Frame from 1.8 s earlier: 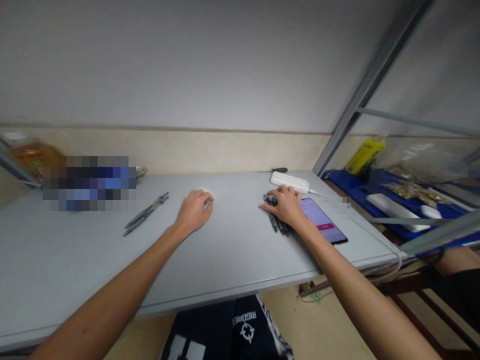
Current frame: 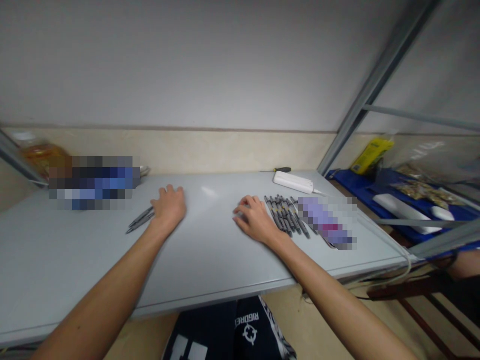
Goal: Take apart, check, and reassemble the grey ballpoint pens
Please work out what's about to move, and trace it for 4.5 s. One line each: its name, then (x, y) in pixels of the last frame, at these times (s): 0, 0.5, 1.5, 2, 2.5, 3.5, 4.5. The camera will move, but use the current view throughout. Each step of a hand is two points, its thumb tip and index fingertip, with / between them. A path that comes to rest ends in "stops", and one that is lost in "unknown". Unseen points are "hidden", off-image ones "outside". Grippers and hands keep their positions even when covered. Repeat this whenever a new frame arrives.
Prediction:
grey ballpoint pen: (147, 218) (212, 209) (232, 203) (237, 211) (231, 220) (233, 202) (232, 198)
left hand: (176, 199)/(182, 195) (217, 206)/(221, 202) (224, 203)/(224, 209) (231, 215)/(239, 211) (223, 213)/(223, 220) (224, 201)/(224, 201) (219, 197)/(217, 199)
right hand: (236, 218)/(235, 214) (236, 219)/(232, 208) (241, 210)/(242, 201) (234, 219)/(245, 224) (232, 221)/(233, 227) (237, 206)/(239, 204) (246, 198)/(246, 198)

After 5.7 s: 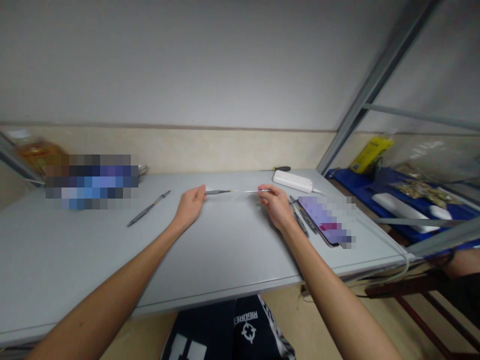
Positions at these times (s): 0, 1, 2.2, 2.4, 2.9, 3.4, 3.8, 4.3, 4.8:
grey ballpoint pen: (221, 191) (227, 196) (235, 201) (231, 194) (231, 195) (231, 196) (231, 197) (231, 198) (234, 200)
left hand: (205, 187)/(203, 201) (211, 189)/(207, 204) (223, 201)/(218, 199) (220, 197)/(215, 196) (219, 195)/(214, 196) (218, 195)/(214, 196) (218, 196)/(214, 197) (218, 197)/(212, 199) (222, 200)/(219, 205)
right hand: (259, 192)/(259, 189) (247, 198)/(247, 193) (253, 187)/(248, 192) (250, 190)/(249, 191) (248, 193)/(247, 193) (245, 196)/(244, 196) (246, 195)/(245, 200) (244, 198)/(246, 209) (245, 196)/(246, 204)

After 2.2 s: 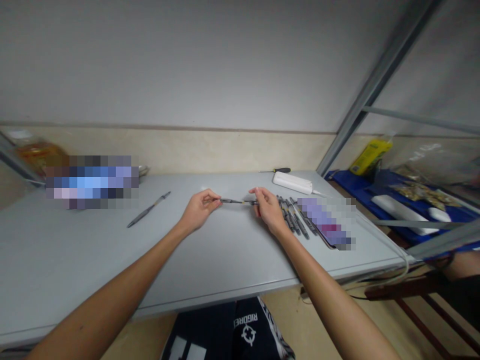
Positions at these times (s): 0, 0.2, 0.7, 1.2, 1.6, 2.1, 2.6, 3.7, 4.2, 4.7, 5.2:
grey ballpoint pen: (236, 202) (232, 195) (232, 196) (232, 197) (233, 198) (232, 200) (235, 201) (238, 201) (244, 199) (262, 201) (262, 199)
left hand: (224, 202)/(219, 201) (221, 198)/(216, 198) (220, 196)/(215, 197) (220, 196)/(215, 197) (219, 197)/(215, 199) (219, 199)/(213, 200) (223, 201)/(220, 206) (223, 201)/(224, 205) (236, 215)/(235, 217) (225, 204)/(224, 209) (223, 207)/(223, 212)
right hand: (254, 188)/(249, 194) (251, 192)/(250, 193) (249, 194)/(248, 195) (246, 198)/(245, 197) (247, 196)/(246, 202) (245, 200)/(247, 210) (246, 197)/(247, 205) (248, 195)/(247, 205) (255, 182)/(249, 184) (265, 164)/(270, 182) (266, 164)/(271, 184)

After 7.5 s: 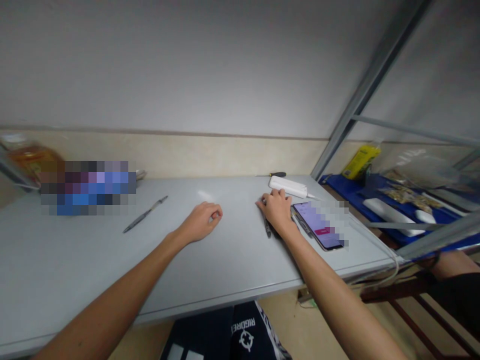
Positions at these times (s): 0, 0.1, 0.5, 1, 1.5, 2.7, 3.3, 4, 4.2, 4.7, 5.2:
grey ballpoint pen: (145, 214) (145, 214) (145, 214) (145, 214) (152, 214) (231, 206) (231, 213) (228, 216) (229, 213) (230, 211) (232, 210)
left hand: (219, 216)/(221, 219) (220, 216)/(221, 219) (219, 216)/(221, 219) (195, 201)/(191, 197) (173, 202)/(178, 196) (220, 204)/(222, 206) (223, 213)/(224, 213) (214, 220)/(216, 222) (221, 217)/(220, 220) (225, 210)/(225, 214) (225, 208)/(226, 208)
right hand: (258, 202)/(263, 201) (258, 202)/(263, 201) (256, 203)/(259, 200) (249, 203)/(250, 201) (240, 212)/(237, 212) (235, 212)/(238, 209) (236, 217)/(239, 224) (232, 214)/(236, 218) (231, 213)/(236, 213) (232, 214)/(236, 214) (236, 213)/(238, 211)

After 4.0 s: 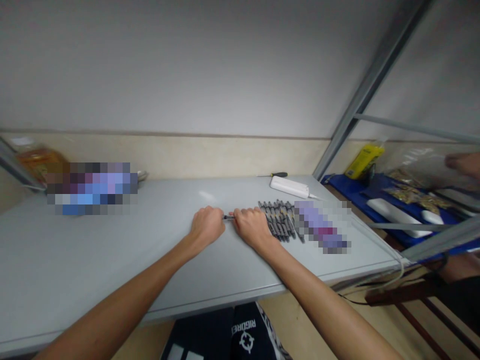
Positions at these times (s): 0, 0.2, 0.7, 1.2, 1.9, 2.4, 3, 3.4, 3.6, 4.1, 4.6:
grey ballpoint pen: (229, 216) (230, 214) (230, 211) (232, 210) (232, 206) (232, 204) (231, 202) (230, 200) (227, 200) (221, 196) (221, 196)
left hand: (215, 220)/(217, 223) (222, 217)/(221, 221) (225, 211)/(225, 215) (226, 209)/(227, 208) (222, 204)/(219, 204) (220, 202)/(217, 202) (218, 201)/(216, 201) (217, 199)/(215, 202) (214, 194)/(210, 207) (208, 191)/(205, 204) (210, 191)/(205, 205)
right hand: (233, 214)/(237, 218) (232, 214)/(237, 213) (233, 215)/(237, 214) (237, 213)/(239, 212) (242, 206)/(244, 212) (245, 204)/(244, 209) (244, 205)/(244, 201) (248, 202)/(247, 199) (248, 202)/(248, 198) (259, 196)/(259, 193) (258, 197)/(258, 194)

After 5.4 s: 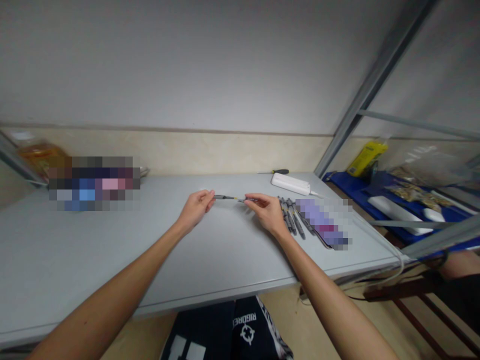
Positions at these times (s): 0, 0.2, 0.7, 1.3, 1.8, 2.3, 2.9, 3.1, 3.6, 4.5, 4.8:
grey ballpoint pen: (229, 198) (230, 199) (228, 196) (229, 197) (229, 198) (229, 199) (229, 201) (231, 202) (234, 203) (239, 217) (240, 218)
left hand: (217, 191)/(211, 205) (219, 197)/(217, 199) (216, 194)/(213, 195) (217, 196)/(214, 197) (217, 196)/(214, 196) (216, 195)/(213, 197) (218, 196)/(214, 199) (219, 197)/(215, 198) (220, 198)/(216, 200) (238, 221)/(237, 224) (231, 219)/(235, 222)
right hand: (245, 201)/(244, 198) (248, 197)/(247, 204) (249, 198)/(246, 198) (247, 200)/(245, 205) (246, 201)/(244, 204) (246, 201)/(244, 204) (245, 203)/(243, 210) (246, 201)/(245, 213) (247, 200)/(247, 213) (238, 215)/(244, 218) (236, 217)/(243, 222)

